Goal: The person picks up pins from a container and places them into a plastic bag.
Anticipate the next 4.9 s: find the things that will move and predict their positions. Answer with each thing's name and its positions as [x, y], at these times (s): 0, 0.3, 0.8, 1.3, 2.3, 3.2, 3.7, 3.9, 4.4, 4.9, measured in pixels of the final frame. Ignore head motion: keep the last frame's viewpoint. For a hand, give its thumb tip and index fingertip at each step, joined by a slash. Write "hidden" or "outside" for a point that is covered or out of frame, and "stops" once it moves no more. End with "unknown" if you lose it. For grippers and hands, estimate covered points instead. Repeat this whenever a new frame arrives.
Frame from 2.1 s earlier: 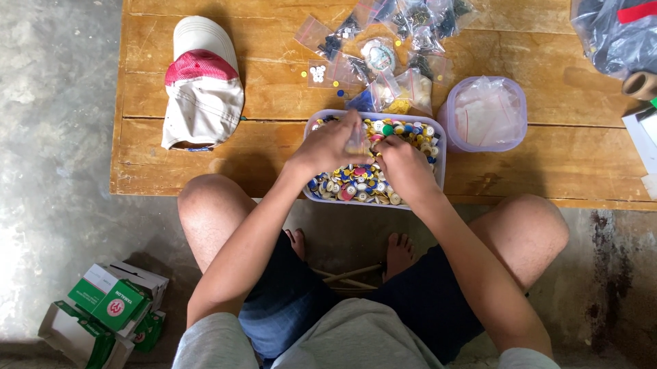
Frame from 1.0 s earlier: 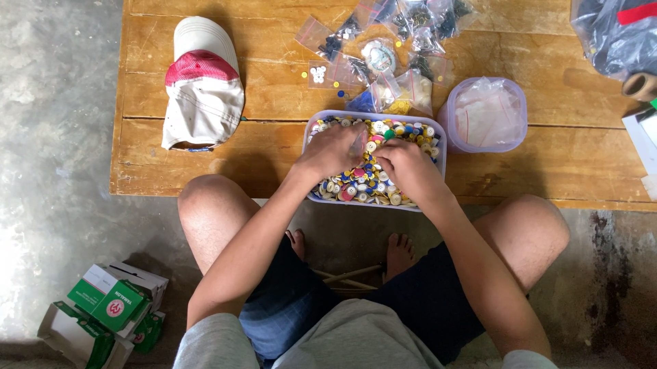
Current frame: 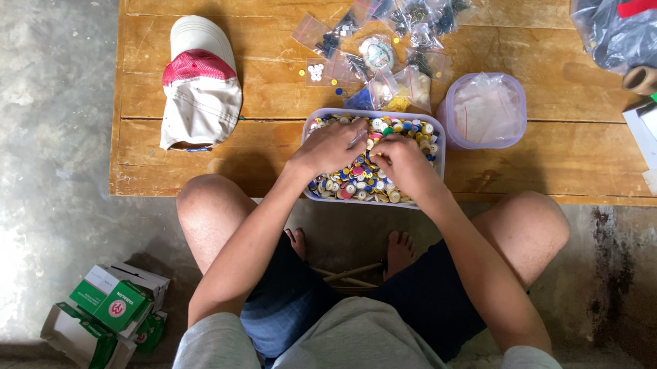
small clear zip bag: [357, 139] [362, 147] [365, 148] [358, 128] [358, 122] [377, 141] [376, 153] [374, 154] [362, 118] [354, 147]
small yellow button pin: hidden [384, 139] [386, 139] [384, 133] [394, 126] hidden hidden hidden hidden hidden
left hand: [366, 140]/[367, 133] [363, 157]/[363, 151] [369, 158]/[372, 152] [378, 139]/[382, 128] [379, 127]/[375, 106] [388, 155]/[391, 128] [390, 127]/[399, 116] [383, 130]/[390, 136] [372, 102]/[379, 112] [357, 172]/[368, 141]
right hand: [374, 158]/[369, 154] [387, 148]/[383, 140] [389, 146]/[389, 135] [385, 143]/[387, 130] [392, 131]/[389, 121] [397, 144]/[380, 130] [396, 144]/[387, 134] [390, 143]/[384, 133] [410, 122]/[406, 113] [365, 180]/[365, 174]

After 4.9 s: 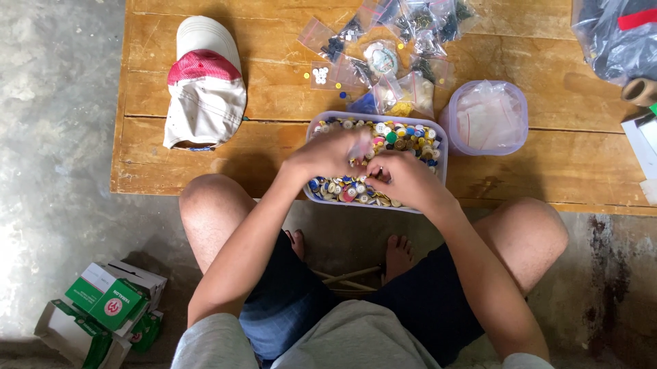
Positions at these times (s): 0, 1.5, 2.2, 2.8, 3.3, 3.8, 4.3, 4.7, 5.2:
small clear zip bag: [359, 149] [355, 132] [360, 141] [364, 142] [366, 142] [366, 143] [360, 133] [359, 129] [357, 125]
left hand: [362, 173]/[373, 142] [355, 146]/[367, 123] [357, 152]/[365, 143] [367, 151]/[371, 143] [359, 147]/[364, 145] [357, 148]/[363, 150] [360, 141]/[366, 141] [366, 138]/[372, 134] [369, 131]/[374, 125]
right hand: [369, 182]/[370, 175] [375, 163]/[371, 160] [377, 146]/[374, 143] [378, 144]/[377, 142] [383, 155]/[382, 157] [382, 151]/[383, 157] [383, 157]/[383, 161] [383, 155]/[379, 157] [389, 144]/[381, 139]

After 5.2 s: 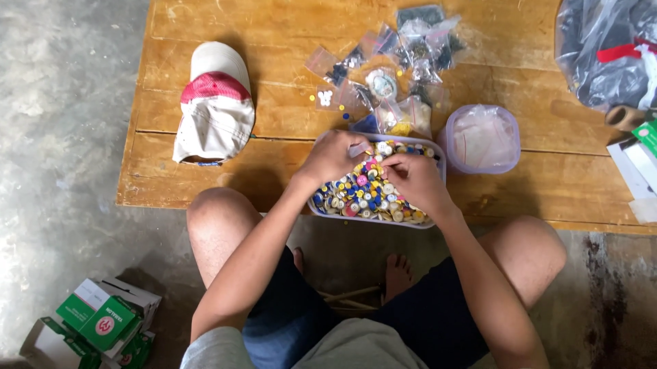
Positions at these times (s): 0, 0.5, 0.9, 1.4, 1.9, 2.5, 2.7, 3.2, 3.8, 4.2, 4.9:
small clear zip bag: [357, 150] [360, 168] [364, 167] [359, 165] [369, 181] [368, 180] [369, 181] [371, 177] [369, 154] [370, 154] [378, 160]
small yellow button pin: hidden hidden hidden hidden [390, 190] [393, 183] [395, 180] [394, 172] [392, 162] [397, 164] [406, 156]
left hand: [368, 156]/[373, 150] [359, 175]/[362, 170] [359, 177]/[359, 168] [355, 169]/[360, 164] [370, 192]/[376, 184] [369, 190]/[371, 180] [368, 192]/[369, 184] [369, 180]/[371, 182] [387, 159]/[393, 162] [393, 161]/[393, 163] [402, 169]/[390, 160]
right hand: [386, 168]/[380, 163] [377, 186]/[375, 181] [384, 172]/[381, 167] [386, 179]/[380, 171] [385, 197]/[382, 198] [383, 191]/[379, 188] [386, 185]/[381, 180] [405, 180]/[403, 172] [400, 171]/[398, 159] [397, 171]/[396, 159] [408, 159]/[407, 154]

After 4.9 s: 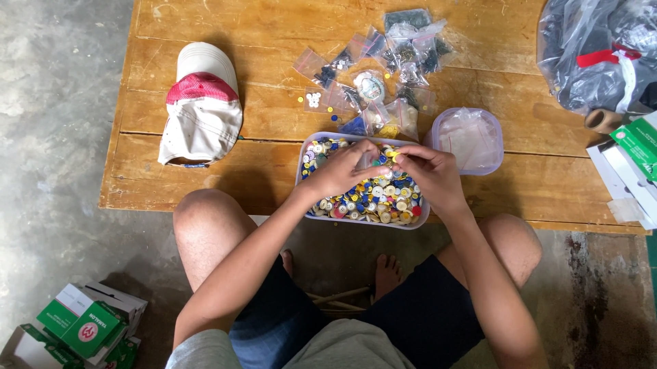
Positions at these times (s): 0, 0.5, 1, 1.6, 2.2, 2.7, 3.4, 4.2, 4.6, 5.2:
small clear zip bag: [366, 160] [370, 170] [371, 169] [343, 153] [359, 164] [366, 174] [355, 184] [362, 184] [361, 171] [356, 160]
small yellow button pin: [394, 156] [379, 167] [379, 166] hidden hidden hidden hidden hidden hidden hidden
left hand: [390, 168]/[378, 159] [386, 191]/[379, 174] [395, 184]/[389, 156] [342, 111]/[355, 131] [368, 172]/[370, 168] [383, 189]/[375, 182] [361, 196]/[359, 186] [362, 190]/[366, 187] [367, 178]/[371, 178] [374, 165]/[378, 166]
right hand: [395, 159]/[395, 153] [382, 170]/[376, 164] [387, 169]/[378, 161] [378, 189]/[375, 180] [379, 184]/[376, 182] [377, 173]/[375, 165] [383, 194]/[382, 192] [379, 192]/[378, 189] [380, 186]/[372, 181] [381, 174]/[380, 165]

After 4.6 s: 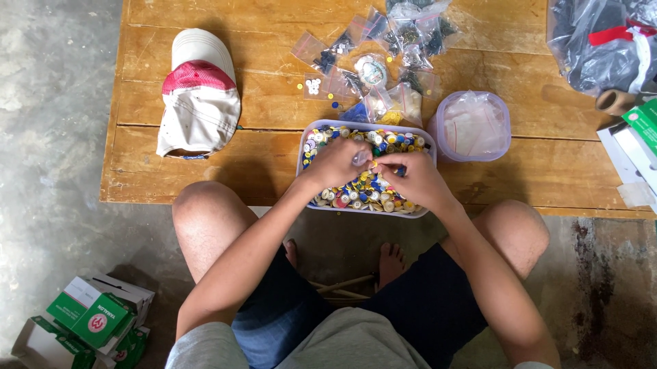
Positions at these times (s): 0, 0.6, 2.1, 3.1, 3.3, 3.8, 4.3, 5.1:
small clear zip bag: [361, 158] [356, 146] [369, 155] [364, 148] [343, 142] [357, 154] [362, 155] [362, 161]
left hand: [367, 165]/[372, 164] [375, 151]/[379, 152] [388, 167]/[382, 154] [400, 139]/[399, 141] [364, 134]/[364, 127] [378, 163]/[372, 136] [364, 151]/[375, 145] [380, 168]/[375, 139]
right hand: [381, 172]/[372, 167] [382, 160]/[380, 151] [381, 162]/[380, 159] [404, 143]/[396, 137] [386, 177]/[385, 176] [392, 187]/[389, 182] [397, 186]/[389, 179] [389, 174]/[386, 172]

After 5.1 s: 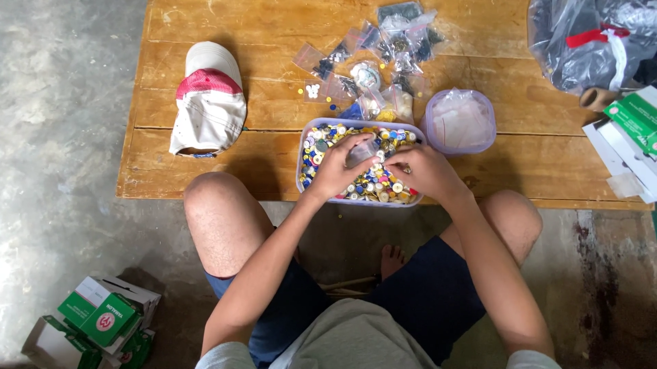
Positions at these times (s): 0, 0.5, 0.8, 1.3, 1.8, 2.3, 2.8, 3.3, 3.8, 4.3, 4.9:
small clear zip bag: [361, 154] [359, 153] [362, 155] [367, 161] [367, 151] [360, 147] [358, 145] [373, 151] [347, 142] [334, 136] [340, 177]
left hand: [378, 159]/[373, 134] [368, 152]/[372, 139] [375, 155]/[376, 142] [381, 171]/[381, 143] [372, 153]/[370, 141] [360, 138]/[353, 133] [364, 141]/[367, 142] [372, 146]/[379, 149] [336, 126]/[349, 123] [353, 136]/[343, 104] [335, 188]/[350, 174]
right hand: [388, 168]/[385, 167] [400, 175]/[400, 176] [397, 177]/[396, 175] [392, 152]/[389, 145] [386, 151]/[382, 140] [386, 186]/[387, 186] [383, 187]/[383, 185] [390, 147]/[392, 140] [394, 142]/[388, 134] [355, 179]/[351, 172] [358, 182]/[357, 173]

